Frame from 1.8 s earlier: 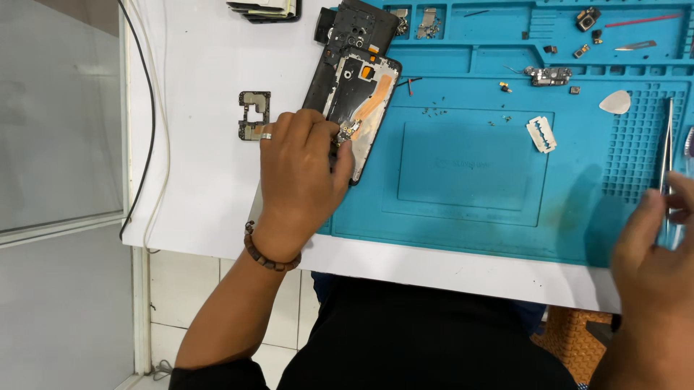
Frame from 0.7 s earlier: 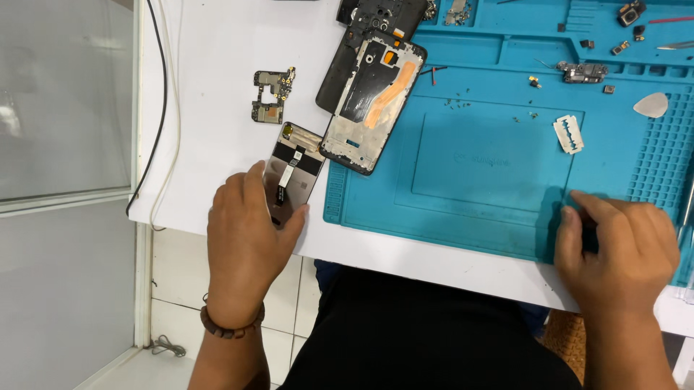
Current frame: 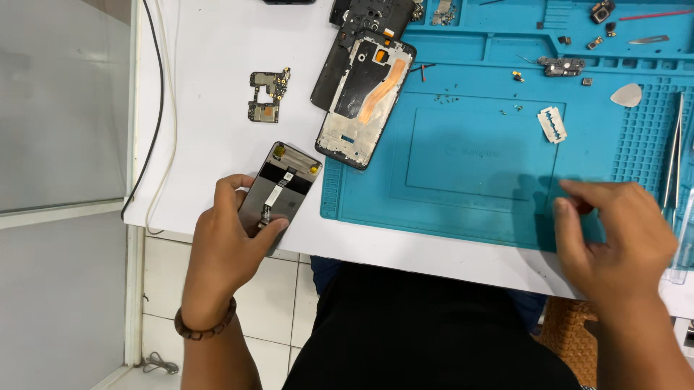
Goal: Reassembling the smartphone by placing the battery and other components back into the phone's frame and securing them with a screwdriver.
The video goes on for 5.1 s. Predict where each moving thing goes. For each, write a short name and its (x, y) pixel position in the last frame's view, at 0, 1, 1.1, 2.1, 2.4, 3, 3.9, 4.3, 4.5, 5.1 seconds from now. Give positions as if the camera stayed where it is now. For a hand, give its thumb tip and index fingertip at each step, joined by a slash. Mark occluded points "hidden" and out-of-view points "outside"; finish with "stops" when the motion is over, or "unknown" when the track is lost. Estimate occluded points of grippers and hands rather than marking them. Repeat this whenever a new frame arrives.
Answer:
phone display panel with silver back: (276, 192) (524, 82) (547, 65) (592, 49) (604, 47) (561, 63) (492, 102) (493, 97) (535, 81) (501, 89)
phone frame with copper strip: (365, 100) (365, 100) (378, 87) (400, 88) (411, 54) (416, 72) (400, 61) (410, 66) (396, 56) (276, 28)
left hand: (283, 230)/(253, 192) (401, 111)/(356, 50) (405, 119)/(357, 55) (418, 71)/(416, 33) (417, 39)/(446, 23) (383, 48)/(439, 25) (390, 57)/(395, 11) (401, 75)/(401, 15) (383, 60)/(391, 10) outside
right hand: (563, 201)/(564, 192) (591, 115)/(503, 118) (615, 98)/(515, 79) (628, 107)/(551, 54) (632, 112)/(555, 54) (577, 136)/(535, 78) (509, 183)/(508, 103) (508, 178)/(510, 99) (542, 156)/(535, 88) (541, 124)/(517, 95)

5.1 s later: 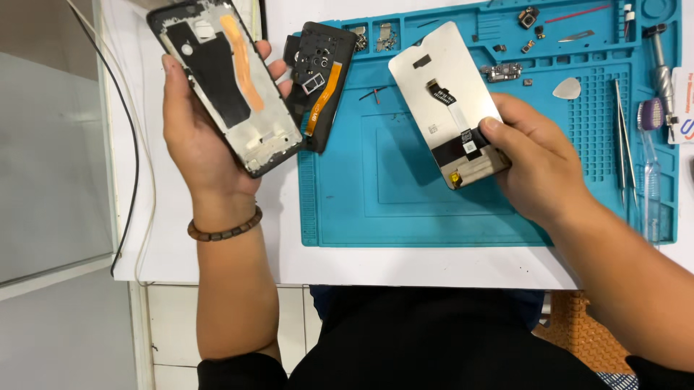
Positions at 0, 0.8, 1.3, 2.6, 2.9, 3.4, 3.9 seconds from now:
phone display panel with silver back: (448, 105) (267, 125) (240, 131) (238, 136) (239, 136) (212, 123) (212, 123)
phone frame with copper strip: (226, 85) (220, 136) (208, 141) (206, 124) (210, 119) (199, 113) (199, 113)
left hand: (169, 68)/(241, 39) (217, 131)/(216, 123) (207, 134)/(195, 116) (229, 130)/(189, 114) (228, 131)/(189, 115) (339, 120)/(284, 65) (334, 118)/(286, 64)
right hand: (490, 132)/(466, 107) (299, 164)/(289, 138) (263, 168)/(263, 140) (542, 125)/(552, 95) (536, 105)/(552, 73) (534, 111)/(546, 78) (515, 83)/(523, 62)

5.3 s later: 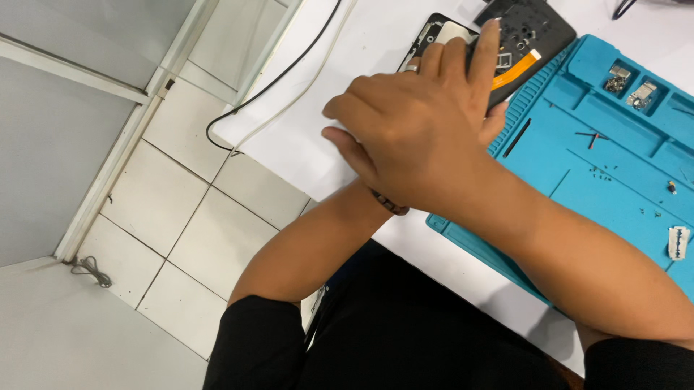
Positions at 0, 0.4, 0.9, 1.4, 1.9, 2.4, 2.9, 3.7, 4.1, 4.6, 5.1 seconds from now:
black phone back cover with orange cable and parts: (515, 54) (480, 51) (477, 56) (484, 62) (476, 69) (462, 76) (451, 74) stops
double-edge razor blade: (678, 243) (678, 243) (678, 243) (678, 243) (678, 243) (678, 243) (678, 243) (678, 243) (687, 237) outside outside
left hand: (504, 111)/(493, 29) (476, 109)/(453, 42) (472, 111)/(450, 46) (472, 119)/(452, 64) (480, 115)/(464, 53) (470, 121)/(460, 68) (463, 109)/(455, 57) (668, 214)/outside (676, 194)/(660, 191) (693, 208)/outside (687, 195)/(682, 184)
right hand: (330, 125)/(348, 108) (307, 152)/(326, 150) (309, 146)/(334, 155) (338, 127)/(345, 119) (564, 232)/(581, 237) outside outside (666, 270)/outside outside outside outside

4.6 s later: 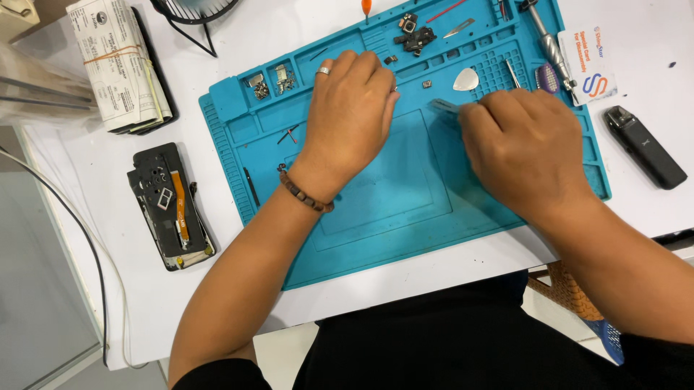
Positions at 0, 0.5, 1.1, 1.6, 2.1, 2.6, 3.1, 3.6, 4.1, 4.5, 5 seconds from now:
silver precision screwdriver: (551, 48) (551, 48) (546, 19) (508, 40) (414, 101) (403, 109) (405, 106) (411, 103) (374, 81) (378, 111) (381, 128)
left hand: (395, 101)/(388, 95) (318, 150)/(312, 144) (274, 162)/(276, 157) (253, 160)/(255, 155) (272, 165)/(272, 162) (280, 167)/(279, 163) (282, 167)/(281, 164) (285, 168)/(283, 163) (325, 153)/(313, 122) (334, 125)/(339, 100) (333, 122)/(338, 98)
right hand: (478, 107)/(484, 137) (566, 83)/(581, 72) (548, 43)/(564, 45) (494, 51)/(496, 38) (401, 121)/(412, 102) (388, 127)/(390, 114) (389, 125)/(390, 114) (394, 123)/(397, 112) (359, 97)/(360, 85) (359, 122)/(357, 112) (367, 133)/(365, 128)

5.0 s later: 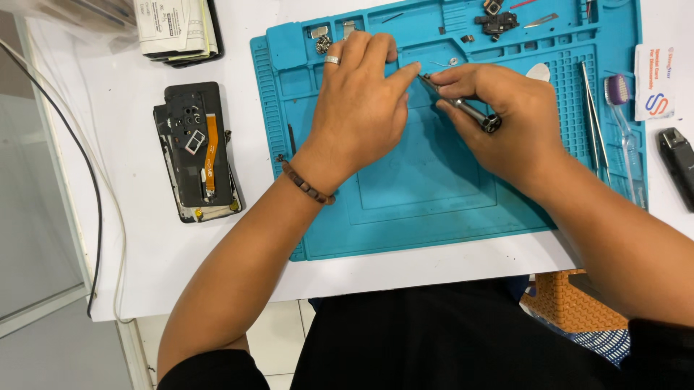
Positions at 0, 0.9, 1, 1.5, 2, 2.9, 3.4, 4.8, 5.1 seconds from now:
silver precision screwdriver: (464, 105) (482, 99) (491, 94) (452, 119) (419, 125) (421, 126) (439, 112) (441, 120) (467, 122)
left hand: (402, 92)/(415, 68) (407, 94)/(409, 78) (407, 95)/(410, 74) (355, 106)/(359, 95) (333, 116)/(340, 104) (330, 116)/(334, 106) (337, 117)/(343, 107) (381, 120)/(389, 77) (351, 97)/(367, 82)
right hand: (443, 109)/(446, 102) (455, 104)/(463, 96) (462, 99)/(470, 91) (424, 131)/(432, 119) (396, 139)/(402, 129) (395, 141)/(401, 131) (411, 123)/(417, 111) (422, 125)/(425, 121) (441, 124)/(454, 119)

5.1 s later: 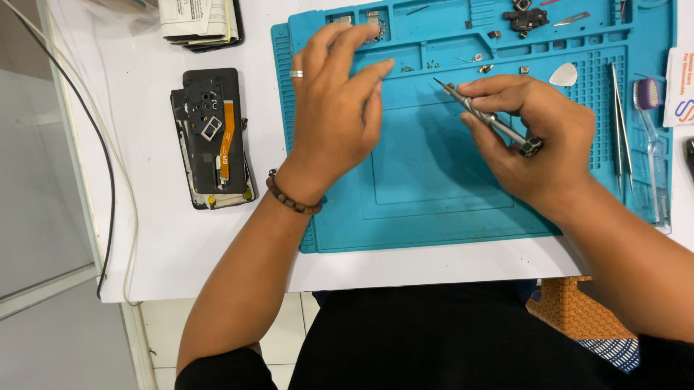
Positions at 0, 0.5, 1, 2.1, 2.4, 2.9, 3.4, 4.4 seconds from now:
silver precision screwdriver: (490, 120) (496, 123) (494, 134) (421, 162) (433, 182) stops
thin black button strip: (370, 84) (370, 84) (378, 86) (370, 64) stops
left hand: (372, 90)/(389, 75) (375, 103)/(359, 98) (368, 95)/(362, 98) (413, 126)/(409, 124) (413, 148)/(411, 144) (413, 157)/(403, 156) (412, 154)/(397, 157) (419, 166)/(423, 152)
right hand: (464, 122)/(478, 116) (473, 127)/(491, 118) (469, 140)/(484, 127) (447, 217)/(421, 180) (516, 103)/(523, 78) (530, 50)/(541, 35) (489, 71)/(495, 73) (627, 74)/(632, 51)

